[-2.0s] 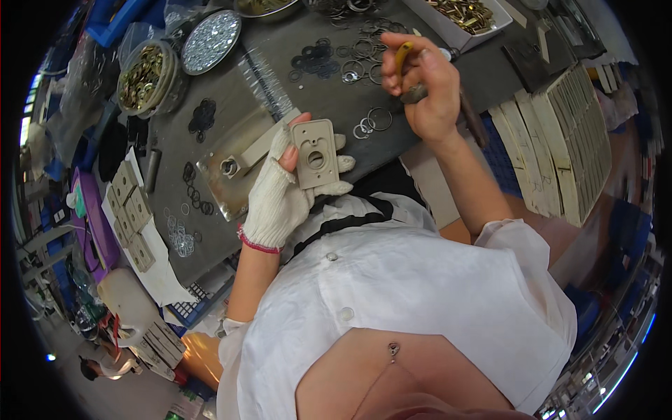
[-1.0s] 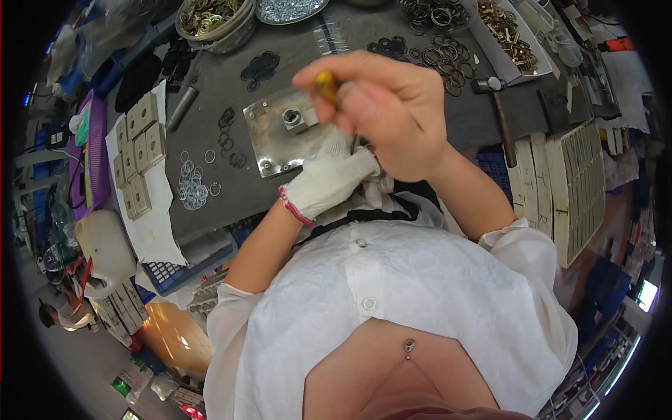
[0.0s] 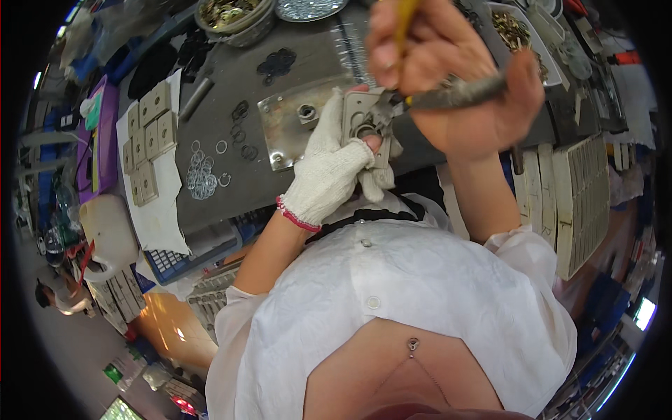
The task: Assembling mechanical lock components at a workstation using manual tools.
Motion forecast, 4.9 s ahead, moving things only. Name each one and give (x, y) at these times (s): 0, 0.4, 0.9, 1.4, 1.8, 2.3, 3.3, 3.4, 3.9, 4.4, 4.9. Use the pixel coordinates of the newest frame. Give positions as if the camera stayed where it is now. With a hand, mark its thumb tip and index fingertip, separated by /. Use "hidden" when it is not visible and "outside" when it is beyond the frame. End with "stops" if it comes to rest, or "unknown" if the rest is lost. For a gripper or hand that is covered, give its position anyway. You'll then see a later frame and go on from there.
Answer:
yellow-handled pliers: (418, 82) (338, 112) (356, 102) (465, 84) (348, 5) outside (354, 94) (352, 105) (339, 103) (310, 51) (320, 51)
rectangular lock plate: (365, 124) (316, 136) (309, 121) (313, 110) (318, 114) (324, 115) (316, 113) stops
metal lever handle: (320, 111) (320, 111) (320, 111) (320, 111) (320, 111) (320, 111) hidden hidden hidden (355, 107) (354, 109)
dark coil spring ring: (366, 133) (312, 147) (312, 123) (313, 113) (316, 117) (319, 116) hidden hidden hidden hidden hidden
left hand: (375, 142)/(367, 99) (333, 148)/(307, 96) (299, 121)/(290, 115) (305, 116)/(292, 97) (327, 140)/(312, 97) (225, 143)/(212, 127) (292, 112)/(293, 96) (300, 110)/(304, 95) (306, 109)/(310, 97) stops
right hand: (550, 60)/(345, 1) (450, 160)/outside (337, 115)/(332, 86) (444, 78)/(452, 38) (333, 27)/(330, 17) outside (343, 126)/(335, 105) (339, 132)/(329, 108) (334, 145)/(322, 107) (291, 23)/(281, 13) (306, 28)/(287, 17)

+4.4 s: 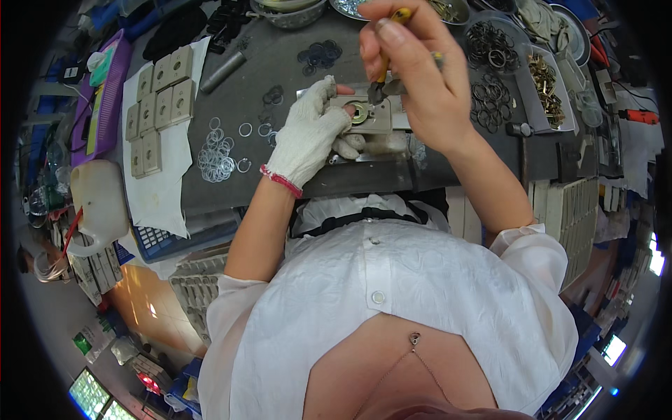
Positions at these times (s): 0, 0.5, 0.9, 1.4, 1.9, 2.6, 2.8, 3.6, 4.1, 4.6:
yellow-handled pliers: (393, 61) (414, 69) (405, 78) (409, 67) (515, 104) (522, 158) (503, 141) (506, 133) (468, 127) (476, 140)
steel cylindrical punch: (224, 72) (224, 72) (224, 72) (224, 72) (258, 74) (332, 84) (353, 87) (349, 92) (356, 89) (358, 94)
wooden-handled hammer: (522, 157) (522, 157) (522, 157) (522, 157) (517, 150) (511, 140) (487, 117) (457, 78) (430, 94) (435, 83)
left hand: (349, 111)/(350, 93) (351, 111)/(350, 93) (349, 110)/(349, 97) (353, 111)/(350, 98) (263, 56)/(242, 43) (319, 104)/(317, 49) (345, 110)/(346, 67) (353, 120)/(347, 71) (354, 114)/(359, 85) (355, 116)/(360, 88)
right hand: (387, 28)/(369, 11) (409, 42)/(386, 21) (380, 61)/(368, 50) (394, 48)/(375, 40) (492, 96)/(500, 77) (511, 166)/(519, 144) (498, 145)/(503, 116) (496, 113)/(478, 75) (460, 118)/(468, 78) (455, 122)/(442, 89)

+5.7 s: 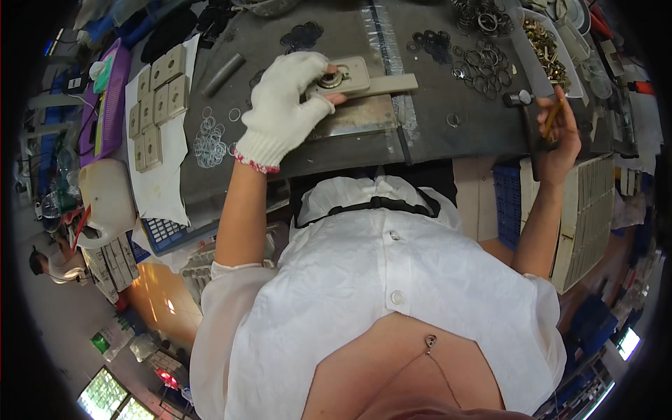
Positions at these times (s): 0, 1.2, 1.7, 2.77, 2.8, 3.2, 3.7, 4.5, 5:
yellow-handled pliers: (550, 121) (499, 106) (496, 116) (461, 93) (453, 86) (345, 49) (350, 45) (366, 40) (347, 31)
small dark retaining clip: hidden (447, 118) (439, 134) (373, 101) (370, 99) (328, 83) stops
left hand: (329, 101)/(326, 68) (421, 167)/(422, 149) (428, 169)/(429, 144) (304, 93)/(299, 72) (316, 89)/(312, 69) (334, 94)/(330, 62) (336, 88)/(339, 70) (331, 84)/(337, 69) (331, 85)/(336, 64)
right hand: (566, 118)/(553, 89) (542, 98)/(516, 75) (544, 117)/(504, 68) (488, 91)/(450, 72) (481, 77)/(439, 60) (364, 54)/(312, 29) (386, 38)/(332, 11) (385, 13)/(380, 43) (356, 1)/(370, 29)

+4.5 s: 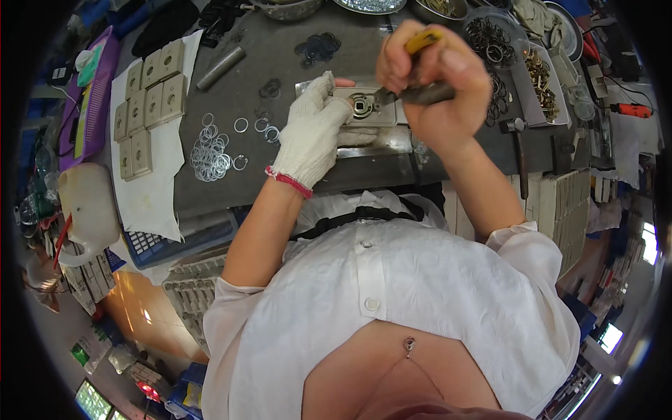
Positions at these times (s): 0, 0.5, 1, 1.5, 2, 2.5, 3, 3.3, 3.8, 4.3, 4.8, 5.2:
yellow-handled pliers: (415, 76) (395, 62) (414, 66) (411, 65) (456, 77) (430, 126) (467, 85) (437, 74) (314, 156) (303, 175) (297, 181) (367, 103)
rectangular lock plate: (365, 107) (367, 110) (366, 107) (365, 110) (373, 108) (365, 116) (360, 131) (334, 132) (175, 304) hidden hidden hidden
metal lever handle: (402, 113) (401, 120) (401, 115) (397, 118) (406, 116) (394, 132) (413, 110) (388, 101) (184, 276) hidden hidden hidden
brass square-hole washer: (359, 106) (360, 109) (359, 105) (357, 109) (355, 117) (353, 126) (351, 135) (322, 139) hidden hidden hidden hidden
small dark retaining clip: (360, 105) (363, 107) (356, 107) (352, 113) (355, 117) (357, 122) (360, 127) (339, 126) hidden hidden hidden hidden
left hand: (347, 103)/(350, 87) (348, 105)/(350, 82) (350, 104)/(346, 82) (375, 139)/(354, 97) (376, 134)/(368, 93) (365, 106)/(334, 80) (381, 160)/(350, 105) (343, 161)/(309, 113) (187, 283)/(173, 286) (248, 359)/(246, 375) (253, 345)/(249, 354) (232, 335)/(231, 338)
right hand: (441, 56)/(425, 81) (416, 36)/(412, 62) (467, 54)/(424, 56) (459, 53)/(419, 58) (432, 78)/(435, 74) (410, 126)/(421, 122) (447, 76)/(435, 82) (414, 67)/(404, 78) (297, 180)/(274, 161) (297, 190)/(281, 186) (304, 200)/(290, 191) (351, 122)/(348, 107)

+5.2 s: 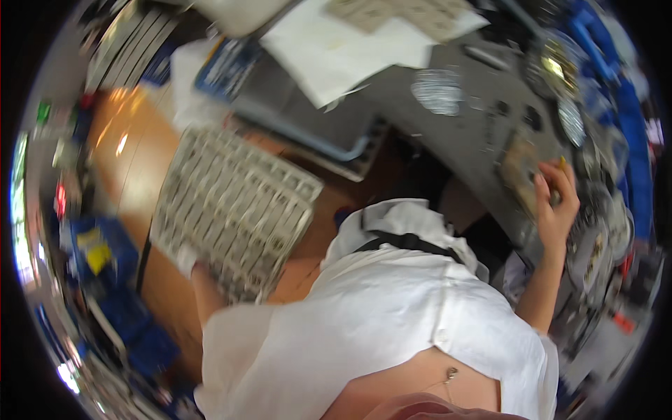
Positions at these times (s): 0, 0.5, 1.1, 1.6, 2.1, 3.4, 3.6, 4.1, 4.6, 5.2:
yellow-handled pliers: (556, 178) (575, 192) (575, 212) (558, 180) (538, 178) (587, 236) (584, 237) (580, 256) (565, 274) (571, 266)
metal lever handle: hidden (423, 105) (551, 197) (546, 195) (535, 171) (554, 200) stops
rectangular lock plate: outside outside outside outside outside outside outside (555, 197) (546, 250) (548, 235)
left hand: (191, 235)/(185, 236) (346, 83)/(351, 72) (522, 174)/(539, 176) (515, 176)/(528, 153) (518, 169)/(527, 153) outside outside (546, 195)/(538, 155) (549, 257)/(538, 218) (554, 216)/(545, 210)
right hand: (538, 178)/(542, 169) (565, 182)/(566, 181) (570, 208)/(572, 204) (546, 189)/(551, 179) (528, 183)/(540, 177) (608, 240)/(608, 223) (605, 244)/(605, 226) (595, 263)/(595, 243) (582, 282)/(583, 271) (590, 267)/(588, 259)

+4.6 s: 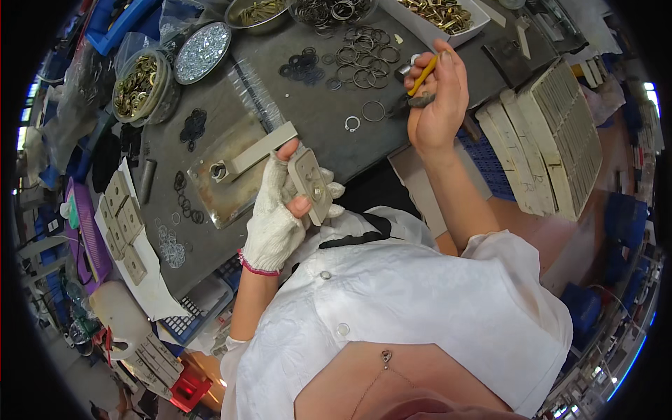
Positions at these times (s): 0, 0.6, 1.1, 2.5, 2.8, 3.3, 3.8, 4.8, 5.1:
yellow-handled pliers: (418, 89) (404, 79) (278, 130) (208, 178) (153, 217) (167, 238) (311, 239) (253, 121) (257, 122)
rectangular lock plate: (312, 187) (286, 183) (252, 195) (264, 184) (241, 205) (201, 213) (219, 250) (212, 167) (215, 169)
dark coil spring ring: (373, 110) (373, 110) (267, 199) (274, 174) (257, 194) (244, 182) (244, 173) (245, 159) (248, 160)
left hand: (311, 199)/(301, 146) (260, 175)/(283, 144) (277, 191)/(250, 153) (281, 187)/(271, 144) (259, 200)/(259, 156) (235, 209)/(197, 158) (246, 229)/(179, 204) (213, 179)/(209, 164) (218, 181)/(210, 163)
right hand: (445, 58)/(434, 41) (418, 37)/(410, 32) (276, 39)/(243, 70) (213, 182)/(173, 89) (158, 249)/(125, 182) (274, 335)/(102, 114) (288, 213)/(266, 224) (241, 140)/(237, 129) (245, 142)/(241, 129)

